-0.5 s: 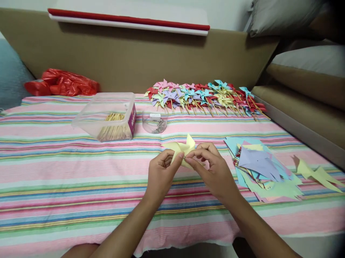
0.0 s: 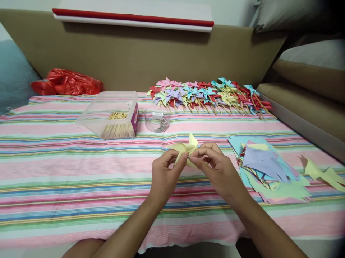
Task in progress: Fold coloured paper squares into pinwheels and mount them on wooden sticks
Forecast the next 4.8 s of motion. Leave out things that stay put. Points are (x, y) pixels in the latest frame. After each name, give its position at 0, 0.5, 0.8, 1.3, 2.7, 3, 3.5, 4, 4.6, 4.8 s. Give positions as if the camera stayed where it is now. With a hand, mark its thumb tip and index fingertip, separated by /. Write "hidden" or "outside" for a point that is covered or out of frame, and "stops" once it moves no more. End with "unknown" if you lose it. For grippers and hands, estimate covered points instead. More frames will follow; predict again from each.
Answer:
yellow paper pinwheel: (187, 150) (189, 151) (191, 150) (193, 150) (182, 142) (187, 138) (175, 145) (185, 142) (208, 125) (210, 124)
wooden stick: hidden hidden hidden hidden hidden hidden hidden (110, 99) (174, 131) (177, 141)
small metal pin: (188, 156) hidden hidden hidden hidden (186, 138) (175, 147) (185, 142) hidden hidden
left hand: (187, 155)/(183, 165) (187, 156)/(186, 162) (188, 156)/(189, 159) (189, 157)/(191, 155) (151, 139)/(152, 138) (115, 108)/(114, 111) (128, 115)/(124, 115) (126, 89)/(120, 90) (177, 137)/(176, 144) (180, 143)/(178, 149)
right hand: (192, 156)/(190, 158) (193, 156)/(193, 158) (193, 155)/(201, 152) (194, 154)/(205, 139) (183, 140)/(181, 135) (190, 135)/(186, 131) (177, 142)/(171, 142) (187, 138)/(181, 136) (210, 127)/(205, 132) (213, 126)/(207, 128)

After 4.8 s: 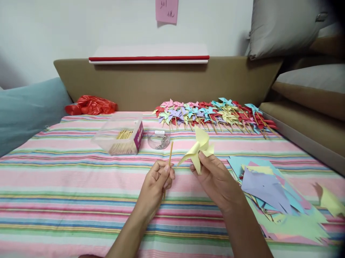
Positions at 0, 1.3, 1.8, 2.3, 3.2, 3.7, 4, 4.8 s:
yellow paper pinwheel: (198, 149) (201, 190) (199, 187) (192, 184) (188, 179) (188, 179) (189, 178) (188, 171)
wooden stick: (169, 162) (185, 180) (184, 178) (182, 175) (180, 171) (181, 171) (181, 172) (162, 182)
left hand: (171, 165)/(170, 170) (177, 185)/(174, 192) (179, 196)/(175, 191) (177, 188)/(172, 189) (174, 183)/(171, 188) (173, 185)/(173, 187) (175, 186)/(171, 188) (173, 182)/(173, 188)
right hand: (199, 152)/(196, 151) (198, 184)/(194, 180) (193, 177)/(192, 176) (192, 175)/(190, 177) (187, 172)/(188, 174) (187, 172)/(189, 172) (185, 171)/(189, 169) (184, 167)/(186, 167)

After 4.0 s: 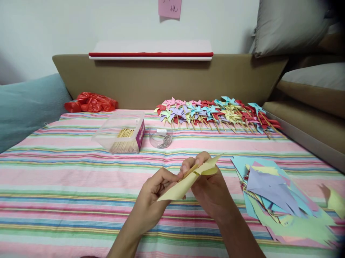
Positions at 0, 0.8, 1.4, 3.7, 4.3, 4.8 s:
yellow paper pinwheel: (191, 178) (190, 170) (149, 143) (188, 100) stops
wooden stick: (188, 172) (167, 182) (155, 187) hidden hidden hidden
purple paper square: (271, 191) (271, 191) (271, 191) (271, 191) (280, 191) (271, 185)
left hand: (181, 186)/(177, 189) (179, 182)/(178, 188) (156, 160)/(153, 163) (198, 209)/(190, 220) (203, 213)/(189, 222) (202, 212)/(188, 220)
right hand: (194, 171)/(197, 169) (192, 166)/(193, 166) (159, 186)/(162, 201) unknown

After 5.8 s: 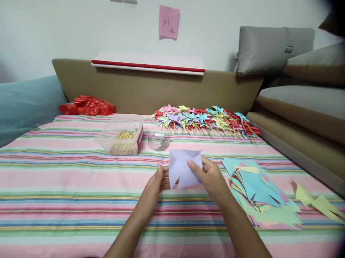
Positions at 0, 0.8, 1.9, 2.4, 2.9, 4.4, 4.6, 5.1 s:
purple paper square: (184, 168) (171, 167) (176, 165) (176, 165) (179, 170) (167, 166) (166, 166) (170, 166)
left hand: (167, 167)/(180, 175) (169, 166)/(171, 162) (176, 171)/(177, 167) (179, 172)/(176, 172) (179, 175)/(176, 172) (167, 166)/(167, 170) (165, 166)/(165, 170) (172, 169)/(168, 181)
right hand: (190, 160)/(186, 159) (188, 172)/(186, 162) (182, 172)/(183, 173) (182, 172)/(183, 175) (184, 173)/(183, 165) (187, 170)/(188, 157) (176, 184)/(170, 178) (180, 174)/(178, 175)

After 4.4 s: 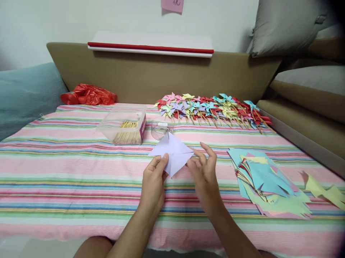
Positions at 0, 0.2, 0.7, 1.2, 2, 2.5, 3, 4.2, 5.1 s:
purple paper square: (171, 154) (171, 153) (176, 153) (179, 155) (180, 155) (184, 162) (185, 166) (177, 156) (181, 158)
left hand: (171, 155)/(170, 159) (169, 154)/(168, 159) (176, 157)/(172, 170) (180, 159)/(176, 170) (182, 160)/(175, 173) (183, 164)/(178, 173) (183, 167)/(179, 168) (176, 156)/(174, 162) (182, 160)/(180, 166)
right hand: (192, 159)/(193, 145) (180, 172)/(174, 167) (184, 163)/(182, 164) (184, 162)/(185, 166) (183, 163)/(186, 167) (186, 165)/(183, 161) (183, 167)/(182, 165) (193, 161)/(195, 144) (190, 164)/(190, 166)

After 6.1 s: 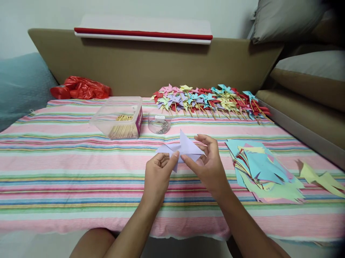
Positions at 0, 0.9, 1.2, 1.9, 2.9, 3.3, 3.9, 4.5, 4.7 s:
purple paper square: (181, 150) (184, 156) (189, 149) (180, 151) (175, 150) (178, 150) (180, 150) (172, 156) (172, 150)
left hand: (181, 153)/(177, 163) (182, 158)/(174, 167) (184, 156)/(177, 145) (181, 152)/(182, 155) (176, 150)/(174, 156) (181, 152)/(180, 158) (180, 153)/(178, 162) (173, 152)/(174, 160) (174, 146)/(178, 155)
right hand: (184, 155)/(194, 139) (183, 159)/(182, 159) (189, 149)/(187, 146) (182, 152)/(177, 151) (184, 158)/(183, 161) (185, 154)/(185, 158) (184, 154)/(185, 159) (182, 166)/(185, 164) (206, 143)/(205, 139)

